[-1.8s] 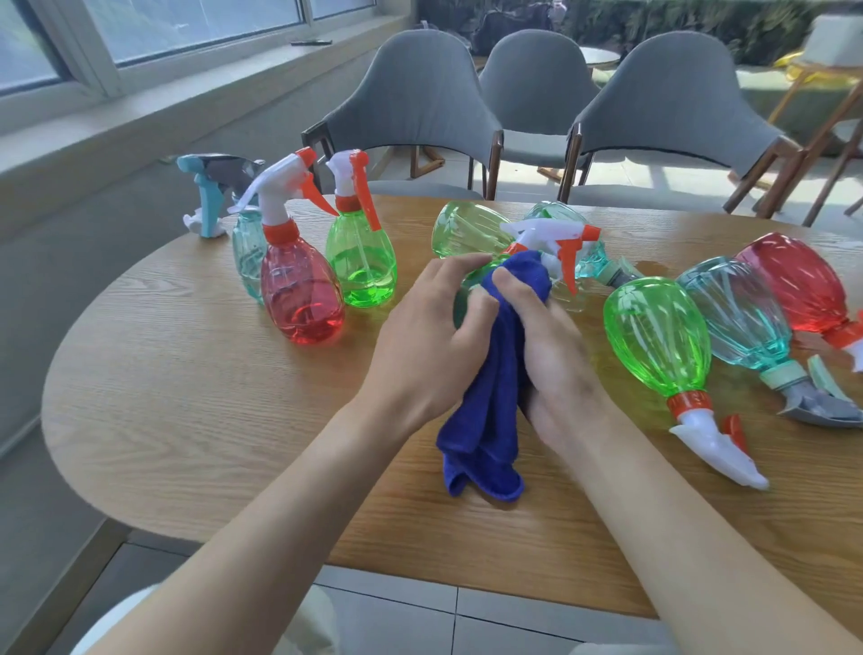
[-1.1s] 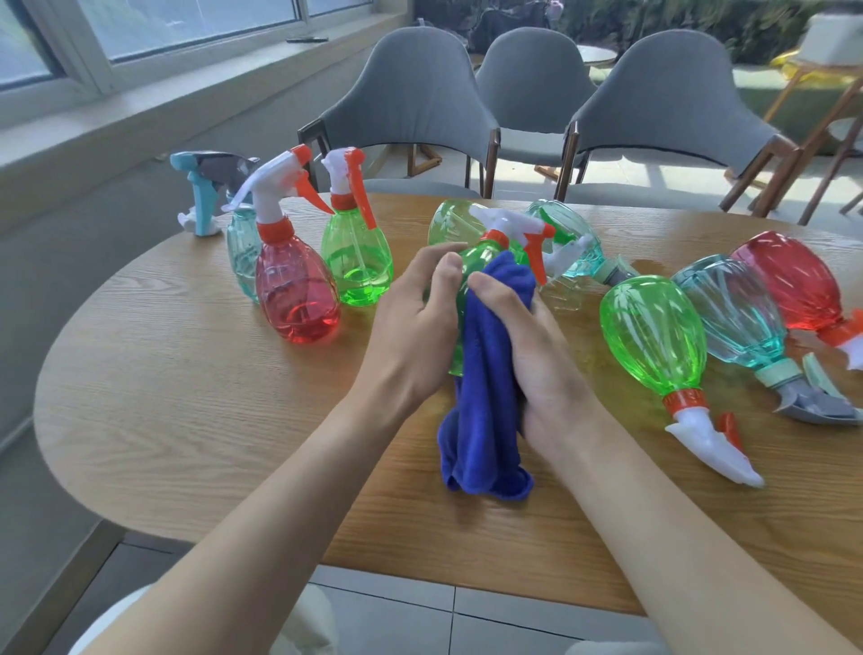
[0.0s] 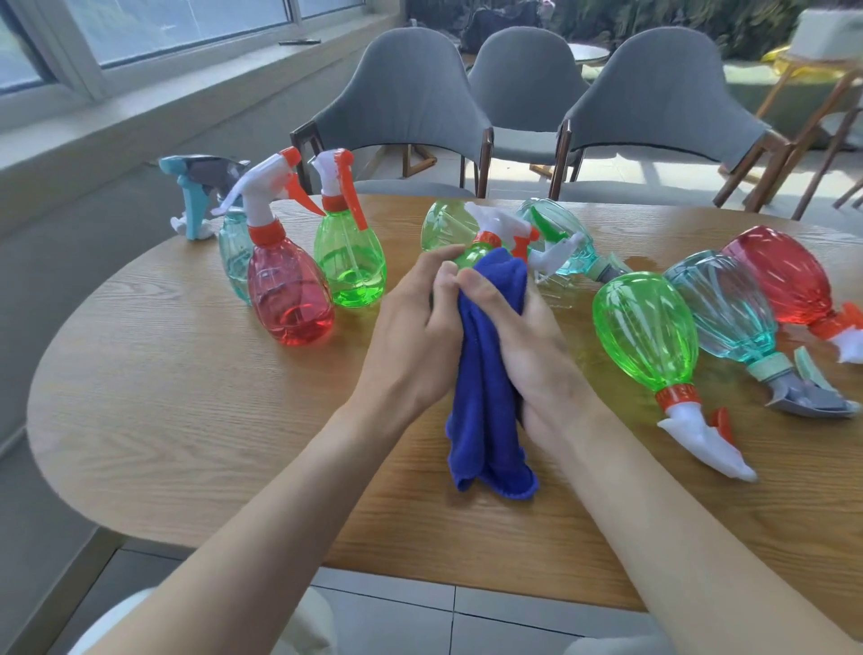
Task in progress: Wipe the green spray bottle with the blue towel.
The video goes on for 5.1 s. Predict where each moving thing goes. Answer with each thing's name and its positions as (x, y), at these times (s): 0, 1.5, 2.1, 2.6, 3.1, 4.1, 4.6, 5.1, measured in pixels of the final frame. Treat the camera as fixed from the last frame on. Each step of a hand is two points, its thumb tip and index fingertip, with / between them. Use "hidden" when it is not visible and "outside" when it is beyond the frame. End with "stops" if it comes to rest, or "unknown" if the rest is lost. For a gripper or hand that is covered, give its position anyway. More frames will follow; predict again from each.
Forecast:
green spray bottle with orange trigger: (469, 277) (486, 287) (465, 276) (442, 271) (478, 263) (459, 250) (460, 256) (451, 254)
blue towel: (485, 378) (509, 382) (491, 373) (467, 365) (486, 376) (494, 379) (493, 388) (495, 379)
left hand: (444, 263)/(468, 249) (452, 287)/(455, 277) (445, 234)/(452, 251) (454, 245)/(453, 252) (478, 253)/(462, 238) (510, 265)/(451, 242) (509, 281)/(439, 238) (503, 283)/(414, 219)
right hand: (456, 270)/(460, 278) (526, 257)/(485, 265) (498, 269)/(480, 258) (475, 276)/(475, 226) (520, 255)/(499, 258) (528, 275)/(515, 268) (512, 287)/(493, 267) (525, 287)/(517, 282)

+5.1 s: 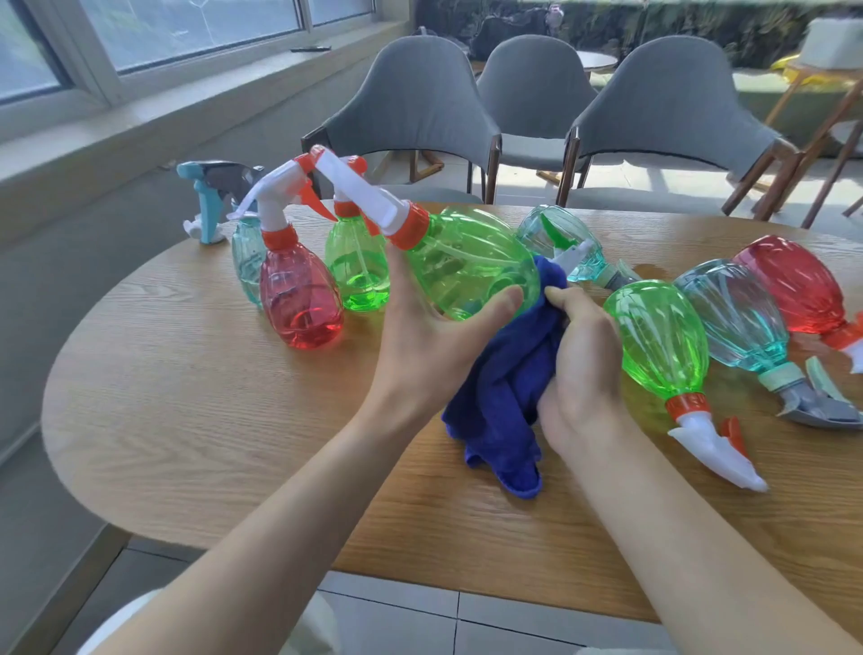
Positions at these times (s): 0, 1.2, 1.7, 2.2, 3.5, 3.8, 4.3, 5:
green spray bottle with orange trigger: (462, 261) (451, 262) (444, 264) (469, 298) (472, 310) (476, 332) (477, 342) (482, 349)
blue towel: (504, 385) (497, 388) (494, 387) (514, 365) (520, 372) (520, 376) (520, 380) (523, 385)
left hand: (514, 290)/(426, 226) (510, 283)/(407, 213) (499, 283)/(406, 219) (513, 331)/(471, 269) (496, 338)/(483, 254) (495, 361)/(499, 282) (497, 365)/(504, 292) (506, 375)/(516, 303)
right hand: (535, 293)/(527, 288) (520, 298)/(514, 292) (517, 291)/(501, 287) (513, 269)/(477, 255) (521, 274)/(536, 265) (504, 271)/(547, 268) (513, 270)/(550, 272) (577, 244)/(541, 267)

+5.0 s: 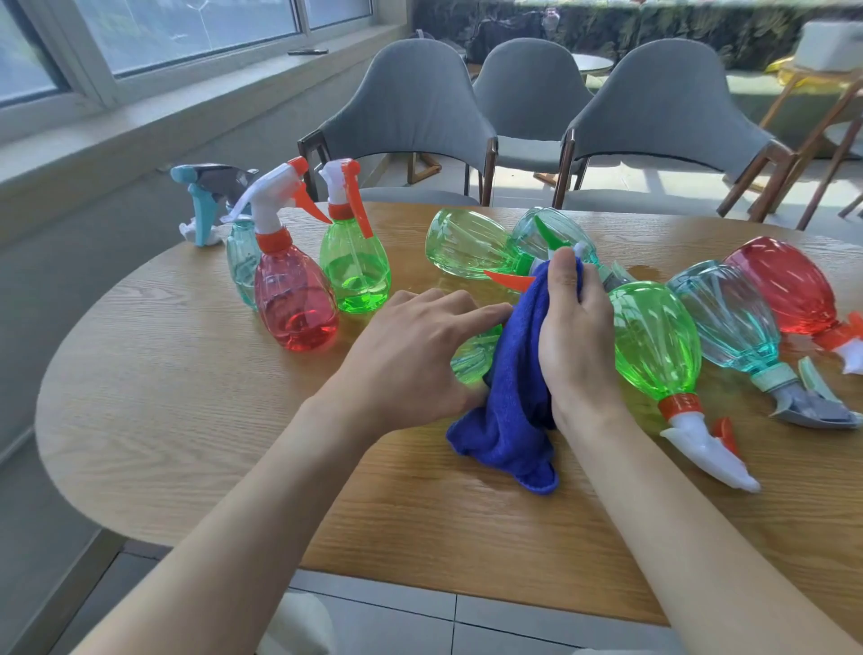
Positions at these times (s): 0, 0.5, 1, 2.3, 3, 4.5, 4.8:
green spray bottle with orange trigger: (476, 351) (459, 322) (451, 315) (453, 327) (434, 315) (460, 355) (439, 355)
blue towel: (516, 386) (504, 387) (502, 384) (511, 372) (509, 370) (508, 385) (495, 385)
left hand: (500, 377)/(509, 304) (482, 355)/(478, 273) (480, 346)/(468, 265) (501, 334)/(486, 294) (464, 297)/(462, 268) (477, 265)/(489, 263) (434, 265)/(461, 273)
right hand: (569, 246)/(534, 269) (527, 261)/(507, 295) (506, 266)/(499, 293) (551, 261)/(528, 250) (540, 266)/(528, 247) (534, 289)/(484, 271) (501, 289)/(457, 275)

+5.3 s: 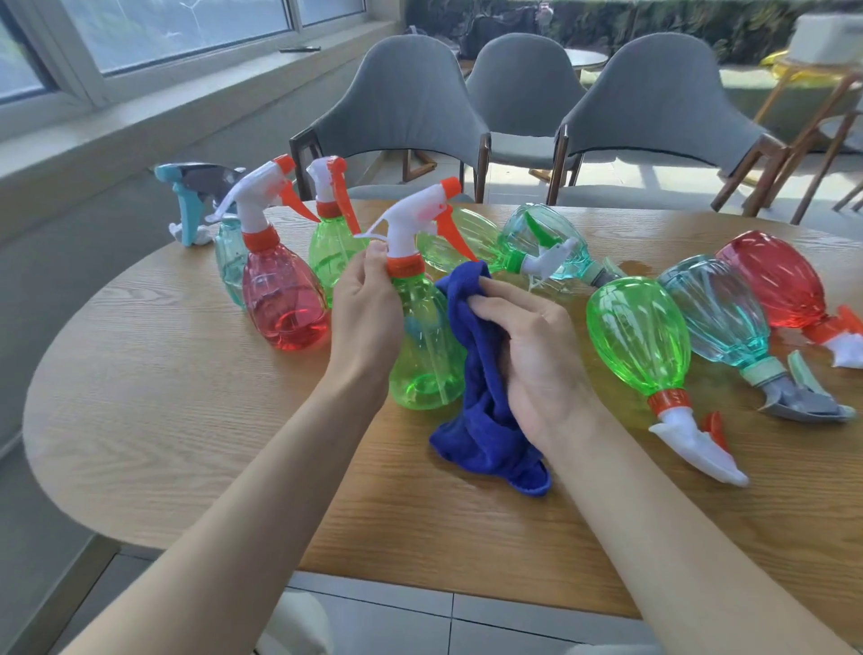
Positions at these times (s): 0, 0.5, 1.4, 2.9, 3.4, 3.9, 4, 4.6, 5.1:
green spray bottle with orange trigger: (422, 335) (442, 364) (457, 367) (449, 366) (450, 357) (466, 352) (465, 355) (457, 344) (421, 308)
left hand: (371, 241)/(414, 255) (405, 246)/(443, 265) (466, 264)/(486, 276) (462, 262)/(483, 276) (464, 263)/(471, 251) (480, 274)/(486, 264) (473, 270)/(481, 253) (463, 264)/(470, 268) (433, 257)/(417, 250)
right hand: (468, 304)/(457, 282) (449, 283)/(450, 255) (468, 276)/(460, 255) (481, 264)/(464, 255) (476, 267)/(474, 262) (498, 263)/(481, 249) (488, 266)/(460, 264) (478, 267)/(481, 265) (489, 278)/(477, 289)

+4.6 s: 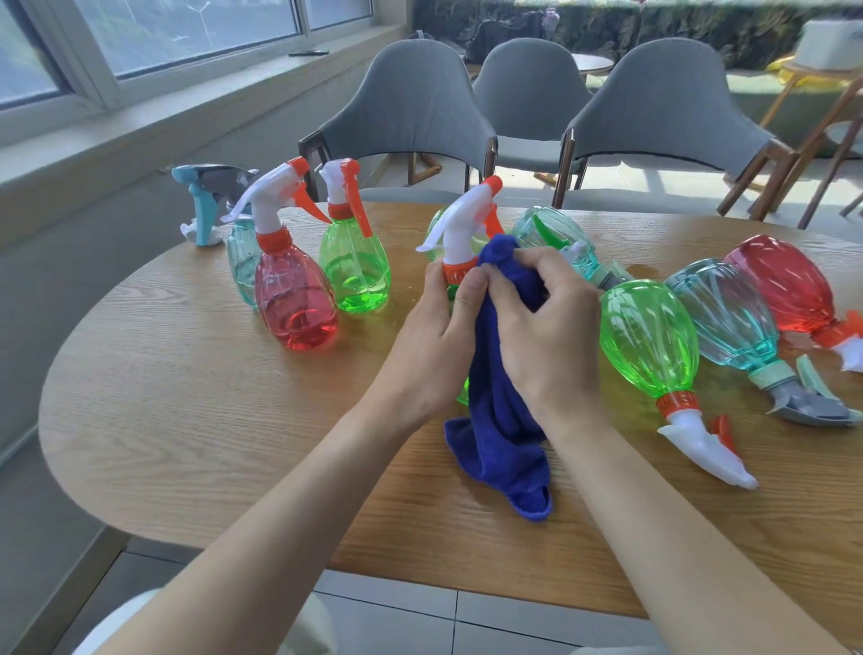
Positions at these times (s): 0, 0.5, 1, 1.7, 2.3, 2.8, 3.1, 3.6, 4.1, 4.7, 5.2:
green spray bottle with orange trigger: (467, 344) (431, 309) (401, 296) (375, 281) (367, 296) stops
blue towel: (496, 388) (498, 393) (489, 403) (487, 402) (494, 377) (481, 361) (512, 347) (538, 338) (535, 349) (553, 332) (539, 325)
pale green spray bottle with green trigger: (472, 242) (472, 242) (472, 242) (472, 242) (472, 242) (472, 242) (472, 242) (472, 242) (484, 269) (508, 267) (495, 267)
left hand: (475, 265)/(480, 269) (444, 258)/(428, 251) (429, 298)/(384, 253) (401, 268)/(358, 252) (501, 333)/(465, 347) (457, 270)/(490, 272) (465, 292)/(481, 266) (479, 284)/(484, 213) (467, 291)/(462, 231) (534, 305)/(477, 279) (510, 262)/(480, 262)
right hand: (489, 268)/(492, 267) (499, 280)/(487, 291) (457, 305)/(455, 289) (468, 310)/(448, 290) (509, 276)/(484, 276) (464, 288)/(468, 288) (520, 307)/(511, 289) (562, 277)/(553, 268) (538, 286)/(548, 277) (559, 285)/(578, 275) (537, 249)/(516, 238)

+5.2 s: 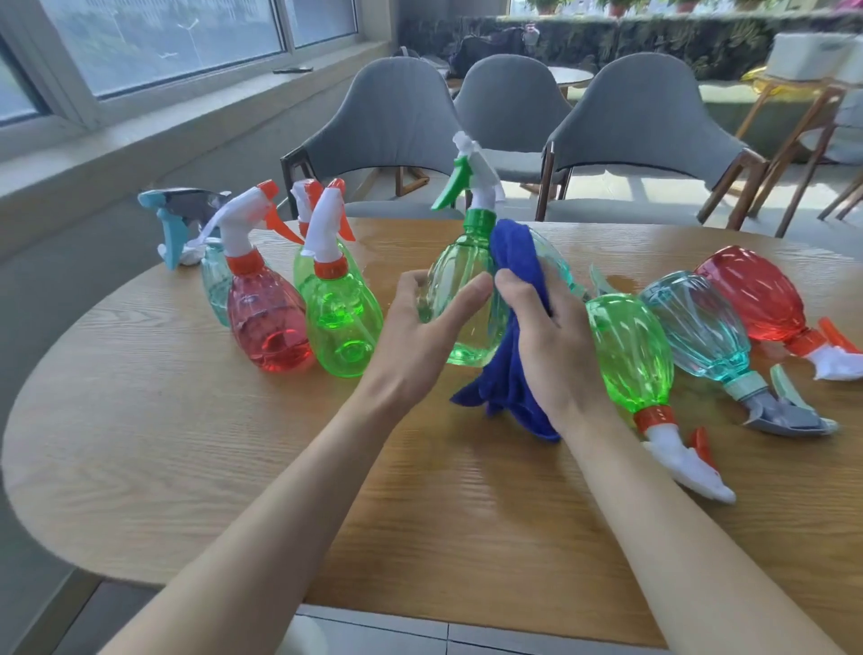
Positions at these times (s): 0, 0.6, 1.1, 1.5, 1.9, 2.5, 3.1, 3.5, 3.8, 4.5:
blue towel: (510, 344) (477, 342) (458, 349) (510, 389) (513, 385) (435, 395) (424, 394) (439, 398) (476, 390) (445, 382)
pale green spray bottle with green trigger: (467, 286) (451, 290) (438, 281) (468, 284) (469, 293) (435, 282) (425, 292) (428, 289) (453, 299) (442, 288)
left hand: (480, 281)/(453, 281) (444, 252)/(452, 281) (424, 253)/(434, 278) (422, 239)/(484, 286) (417, 255)/(477, 276) (409, 260)/(416, 287) (396, 266)/(406, 296) (390, 260)/(416, 290) (411, 269)/(473, 288) (426, 262)/(433, 279)
right hand: (505, 268)/(483, 258) (475, 294)/(460, 267) (452, 304)/(459, 263) (515, 268)/(471, 273) (510, 255)/(473, 272) (438, 312)/(473, 277) (421, 315)/(460, 282) (419, 320)/(444, 291) (457, 283)/(454, 289) (452, 302)/(455, 268)

